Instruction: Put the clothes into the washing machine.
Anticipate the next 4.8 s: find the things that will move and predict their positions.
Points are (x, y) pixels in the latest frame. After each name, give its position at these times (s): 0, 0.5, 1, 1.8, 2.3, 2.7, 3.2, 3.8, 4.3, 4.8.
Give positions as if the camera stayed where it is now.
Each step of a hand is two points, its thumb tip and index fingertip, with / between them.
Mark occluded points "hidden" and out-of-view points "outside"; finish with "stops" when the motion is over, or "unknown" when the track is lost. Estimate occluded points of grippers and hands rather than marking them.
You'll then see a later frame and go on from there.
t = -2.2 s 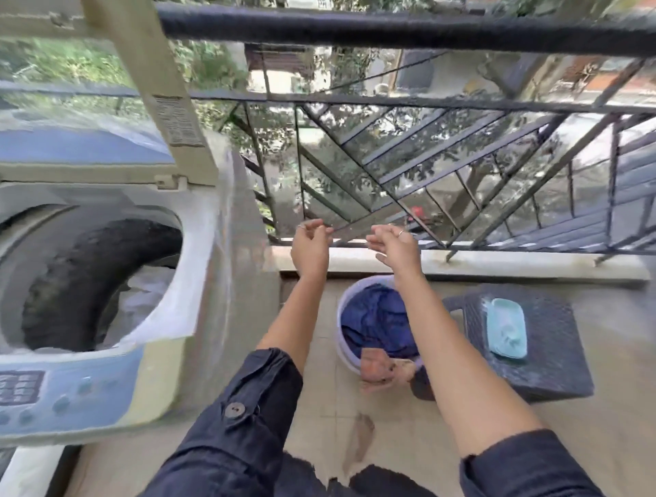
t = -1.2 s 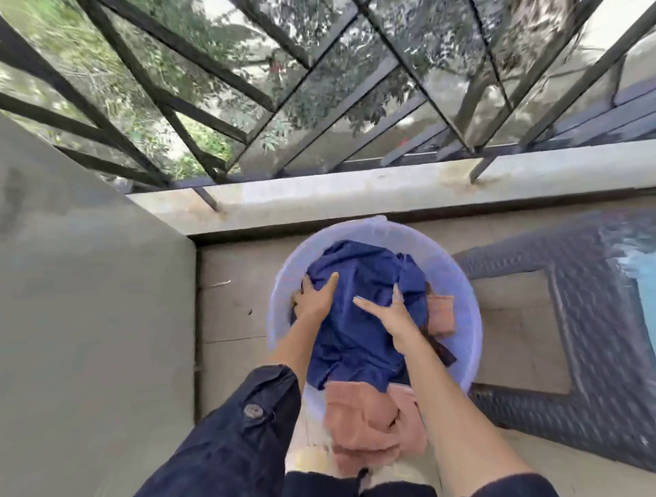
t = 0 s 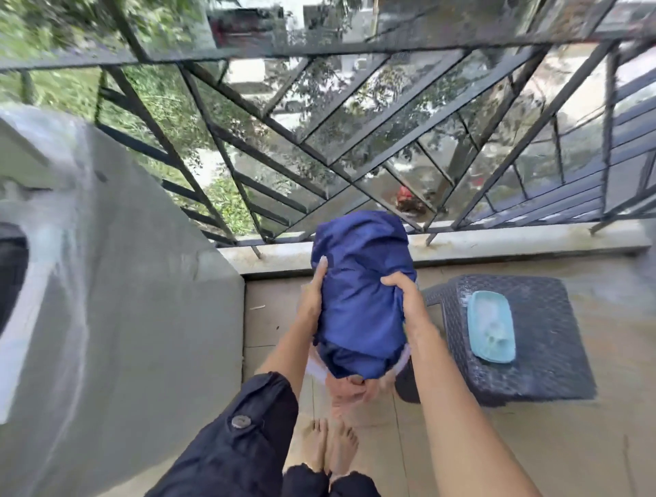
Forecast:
blue garment: (361, 292) (281, 245) outside outside outside outside stops
left hand: (333, 257)/(345, 269) (221, 194)/(243, 209) outside outside outside outside outside (123, 234)/(144, 236) (290, 247)/(302, 252) (323, 295)/(323, 301)
right hand: (378, 276)/(374, 278) (305, 202)/(287, 202) outside outside outside outside outside (192, 240)/(193, 237) (361, 260)/(356, 258) (364, 308)/(363, 305)

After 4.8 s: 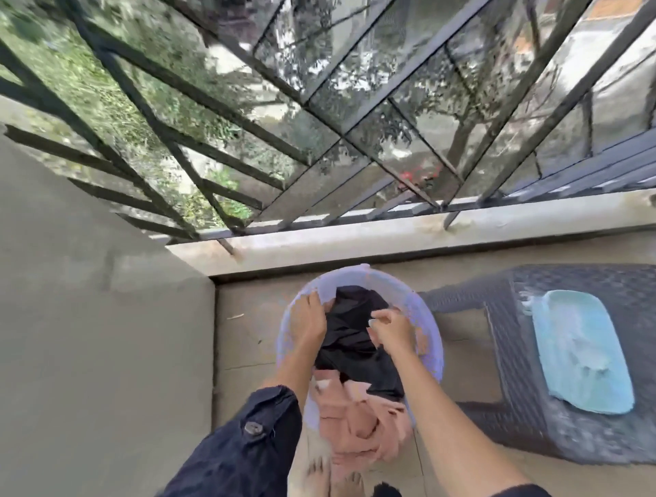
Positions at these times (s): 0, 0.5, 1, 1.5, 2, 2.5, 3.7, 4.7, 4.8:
black garment: (356, 336) (355, 330) (357, 326) (359, 282) (291, 192) hidden hidden outside outside
left hand: (308, 304)/(310, 312) (337, 315)/(320, 333) (325, 314)/(331, 323) (303, 264)/(316, 289) (40, 145)/(150, 231) unknown
right hand: (370, 321)/(367, 316) (331, 339)/(360, 327) (362, 336)/(361, 327) (382, 301)/(368, 298) (374, 223)/(345, 232) unknown

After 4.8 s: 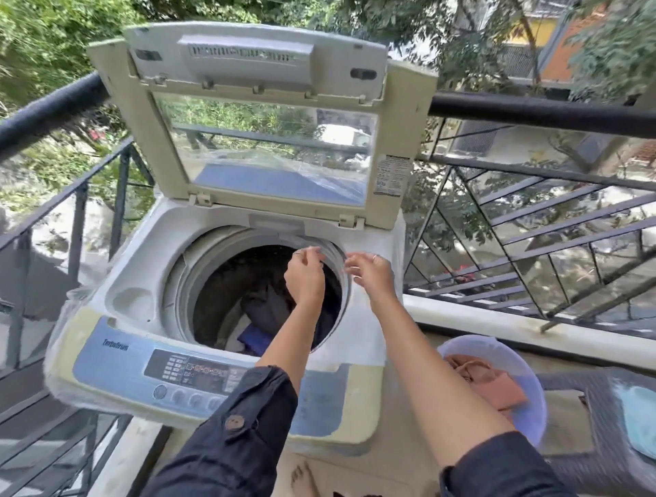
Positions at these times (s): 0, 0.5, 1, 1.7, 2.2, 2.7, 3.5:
salmon pink garment: (488, 383) (488, 383) (488, 383) (472, 407) (458, 399) (479, 383) (550, 325)
left hand: (313, 249)/(322, 251) (445, 273)/(451, 276) (496, 313)/(492, 311) (456, 355)/(439, 365) (456, 388)/(460, 396) (476, 371)/(479, 376) (525, 318)/(534, 326)
right hand: (351, 260)/(344, 260) (485, 282)/(482, 279) (554, 332)/(549, 330) (493, 380)/(502, 399) (460, 388)/(476, 399) (487, 378)/(488, 386) (570, 320)/(571, 322)

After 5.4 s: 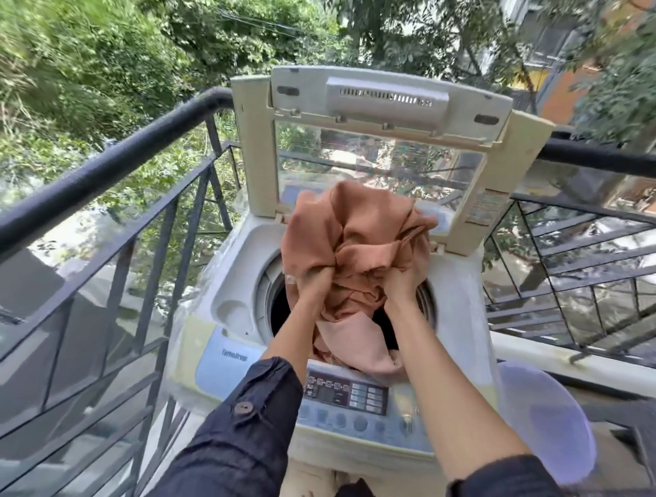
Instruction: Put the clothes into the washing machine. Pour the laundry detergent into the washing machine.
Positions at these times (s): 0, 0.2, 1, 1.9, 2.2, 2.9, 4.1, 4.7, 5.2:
salmon pink garment: (356, 261) (351, 278) (344, 323) (352, 327) stops
left hand: (328, 259)/(319, 261) (335, 277)/(321, 294) (330, 281)/(331, 283) (330, 235)/(337, 246) (326, 241)/(337, 249) (335, 246)/(338, 256) (368, 248)/(378, 250) (482, 298)/(481, 294) (635, 383)/(630, 375)
right hand: (375, 260)/(397, 237) (386, 273)/(386, 264) (367, 295)/(362, 297) (363, 240)/(363, 249) (366, 244)/(365, 251) (366, 254)/(366, 262) (400, 265)/(400, 261) (511, 314)/(506, 316) outside

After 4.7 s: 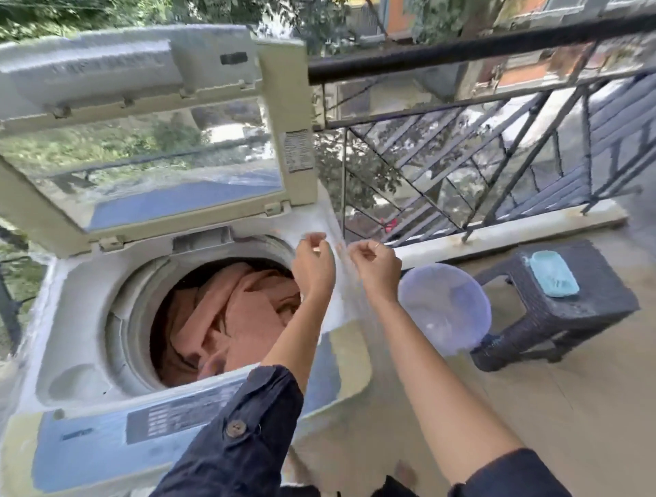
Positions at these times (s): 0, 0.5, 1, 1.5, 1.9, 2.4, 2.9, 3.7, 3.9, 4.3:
light blue detergent tub: (552, 274) (552, 274) (552, 274) (552, 274) (553, 275) (564, 269) (592, 237) (573, 226) (534, 238) (429, 253)
left hand: (321, 243)/(322, 238) (461, 257)/(459, 252) (548, 237)/(542, 231) (553, 238)/(543, 233) (547, 247)/(531, 249) (547, 245)/(544, 247) (564, 206)/(555, 216) (530, 200)/(518, 213) (490, 215)/(482, 230) (377, 247)/(372, 252)
right hand: (349, 247)/(349, 250) (500, 270)/(494, 268) (588, 262)/(584, 259) (581, 282)/(579, 288) (563, 290)/(561, 297) (584, 288)/(582, 287) (634, 256)/(627, 251) (638, 234)/(629, 222) (597, 241)/(589, 228) (482, 240)/(476, 230)

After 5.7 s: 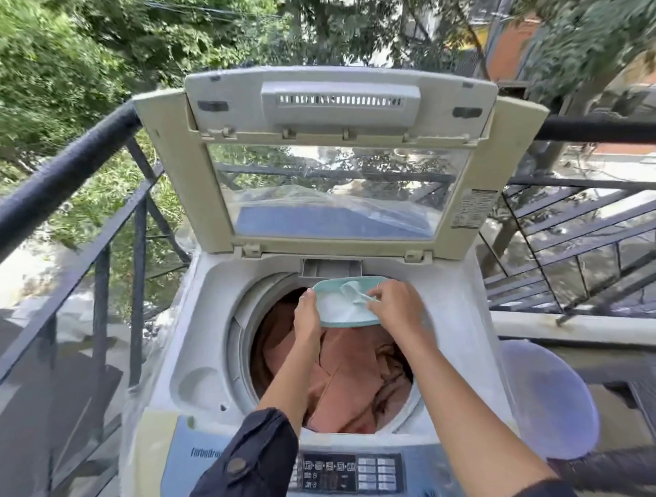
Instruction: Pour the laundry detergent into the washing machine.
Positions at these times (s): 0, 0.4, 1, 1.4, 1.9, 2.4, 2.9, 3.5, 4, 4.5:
light blue detergent tub: hidden (354, 301) (353, 308) (352, 313) (353, 324) (354, 331) (351, 332) (348, 330) (346, 327) (353, 314)
small plastic scoop: (355, 292) (341, 301) (335, 317) (342, 304) (358, 266) (357, 258) (358, 255) (354, 247) (353, 248) (344, 278)
right hand: (374, 299)/(368, 292) (357, 313)/(347, 308) (341, 326)/(342, 318) (351, 312)/(351, 306) (356, 277)/(357, 271) (355, 266)/(356, 261) (360, 267)/(355, 259) (363, 263)/(357, 253) (364, 267)/(357, 257) (355, 291)/(350, 282)

